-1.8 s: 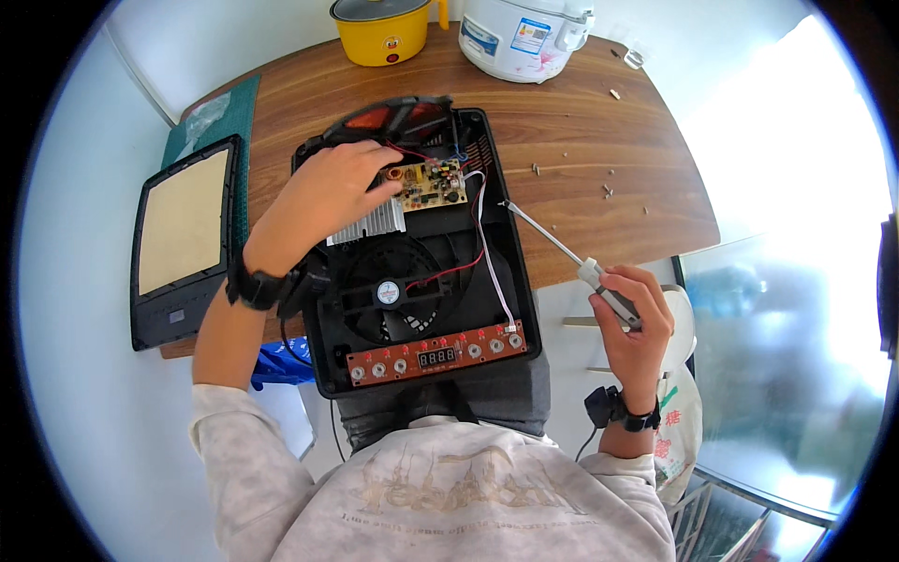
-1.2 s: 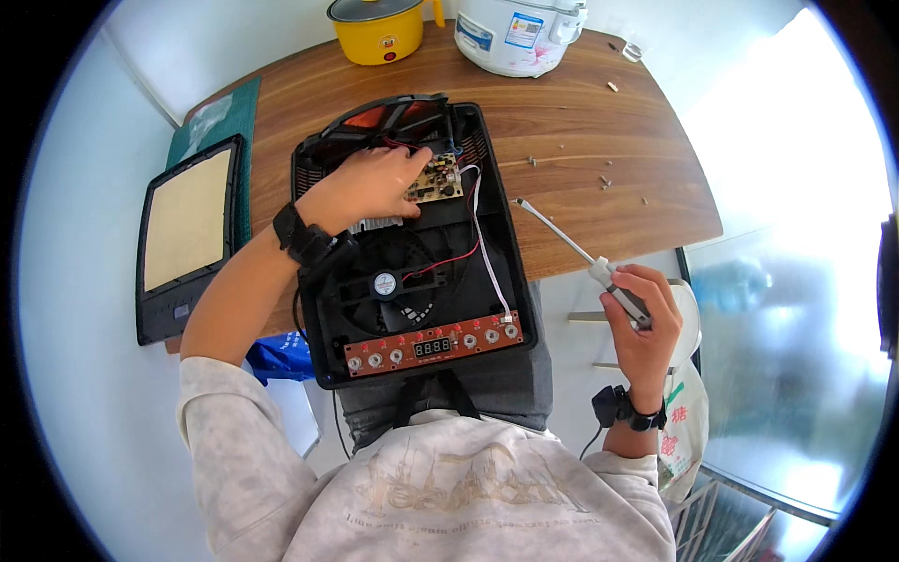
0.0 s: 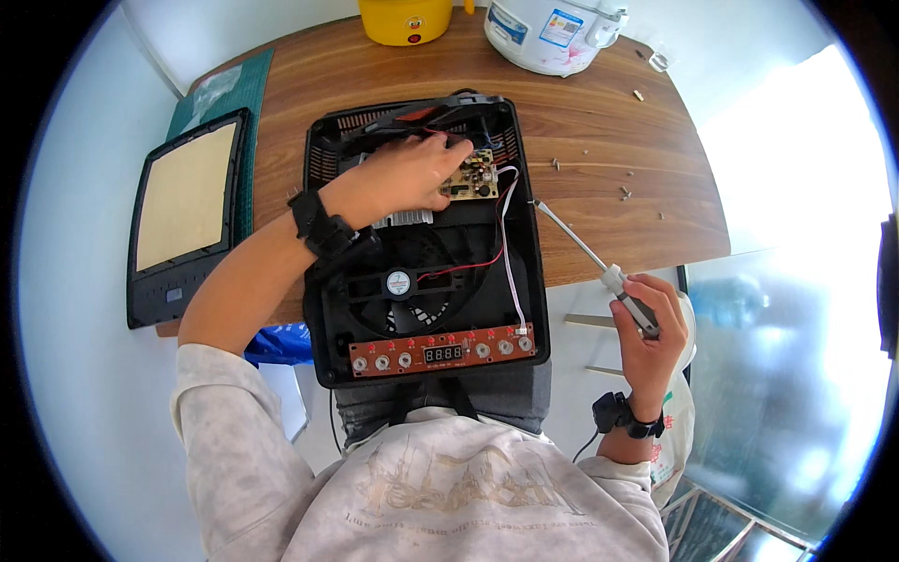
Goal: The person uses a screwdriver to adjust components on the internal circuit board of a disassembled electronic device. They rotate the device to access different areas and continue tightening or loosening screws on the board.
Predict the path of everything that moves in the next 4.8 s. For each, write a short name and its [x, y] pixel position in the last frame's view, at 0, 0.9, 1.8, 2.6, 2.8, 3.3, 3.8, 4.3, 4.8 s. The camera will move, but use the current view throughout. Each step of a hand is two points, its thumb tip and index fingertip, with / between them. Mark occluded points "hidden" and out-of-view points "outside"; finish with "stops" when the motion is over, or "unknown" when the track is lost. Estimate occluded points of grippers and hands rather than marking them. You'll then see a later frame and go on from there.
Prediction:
gray-handled screwdriver: [611, 275] [600, 255] [591, 252] [591, 248] [587, 242] [574, 225] [566, 223] stops
right hand: [612, 306]/[625, 287] [601, 285]/[612, 264] [586, 282]/[602, 265] [600, 278]/[604, 260] [602, 271]/[601, 252] [594, 255]/[586, 234] [586, 250]/[579, 233] [586, 251]/[578, 235] [591, 265]/[574, 242]

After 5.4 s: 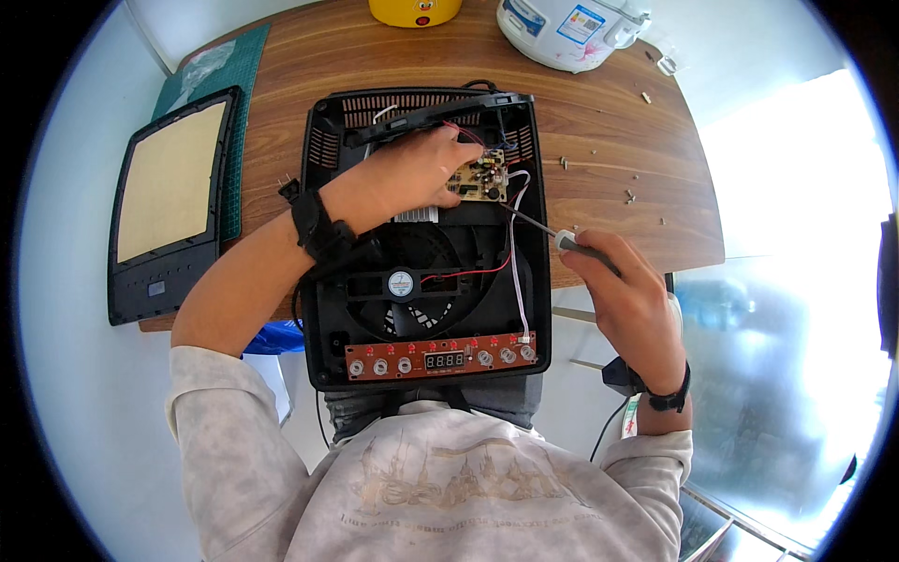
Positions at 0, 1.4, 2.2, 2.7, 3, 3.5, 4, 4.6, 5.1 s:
gray-handled screwdriver: [565, 239] [584, 233] [582, 239] [584, 241] [581, 240] [580, 240] [577, 236] stops
round copper induction coil: [430, 117] [430, 119] [431, 118] [431, 115] [431, 114] [437, 123] [449, 132] stops
left hand: [451, 200]/[474, 150] [453, 199]/[476, 153] [451, 199]/[475, 152] [453, 197]/[474, 152] [453, 198]/[474, 151] [453, 200]/[472, 153] [482, 197]/[500, 180] [479, 195]/[494, 193] [481, 193]/[502, 194]
right hand: [599, 288]/[573, 259] [604, 239]/[600, 231] [599, 252]/[601, 242] [599, 253]/[603, 241] [596, 252]/[599, 241] [595, 252]/[598, 239] [594, 247]/[597, 233] stops

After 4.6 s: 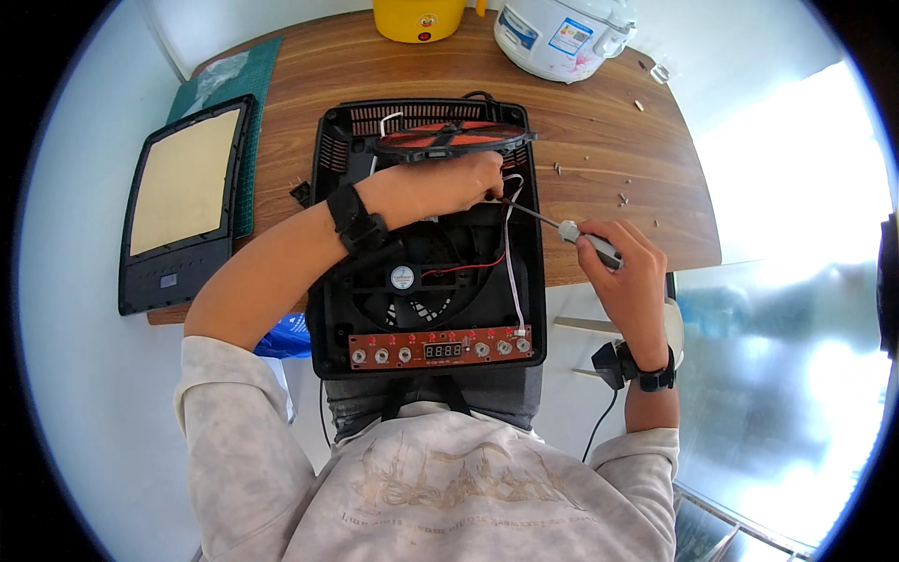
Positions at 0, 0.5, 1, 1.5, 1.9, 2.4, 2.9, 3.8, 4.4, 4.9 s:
left hand: [478, 199]/[492, 198] [480, 198]/[500, 199] [480, 200]/[495, 196] [477, 201]/[496, 189] [475, 200]/[499, 187] [451, 199]/[477, 174] [444, 182]/[480, 167] [451, 185]/[481, 171] [452, 206]/[495, 197] [446, 210]/[497, 197]

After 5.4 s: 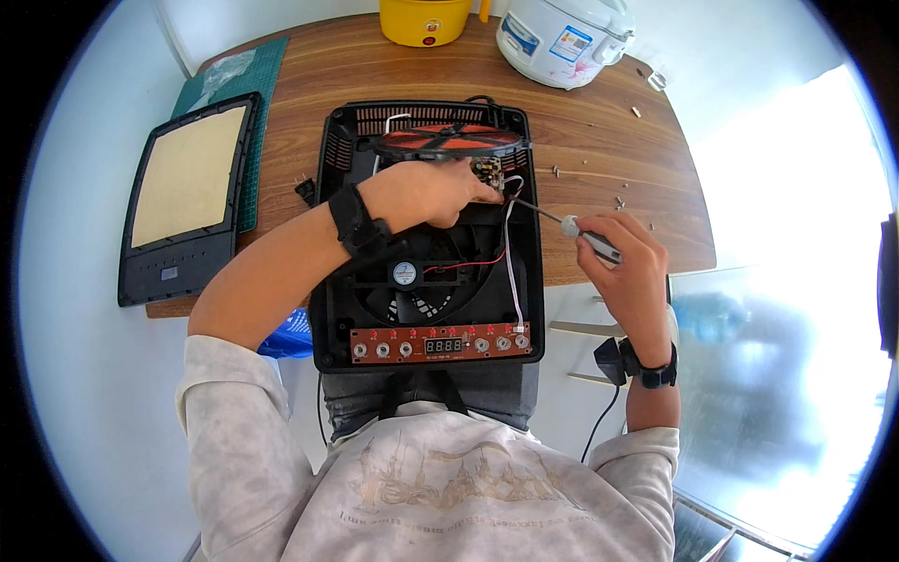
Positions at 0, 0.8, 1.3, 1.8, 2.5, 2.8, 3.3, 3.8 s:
gray-handled screwdriver: [569, 225] [573, 225] [566, 225] [565, 225] [565, 213] [569, 212] [582, 239] [592, 284]
round copper induction coil: [451, 140] [448, 140] [449, 139] [448, 139] [450, 139] [449, 141] [445, 147] [440, 162]
left hand: [441, 209]/[497, 201] [445, 210]/[498, 189] [447, 213]/[493, 186] [446, 212]/[492, 187] [447, 210]/[493, 187] [446, 211]/[493, 187] [448, 240]/[482, 193] [434, 276]/[457, 223]
right hand: [582, 240]/[585, 224] [587, 240]/[591, 225] [582, 241]/[584, 225] [580, 240]/[582, 225] [584, 231]/[574, 214] [589, 225]/[582, 209] [605, 253]/[600, 235] [608, 298]/[607, 282]

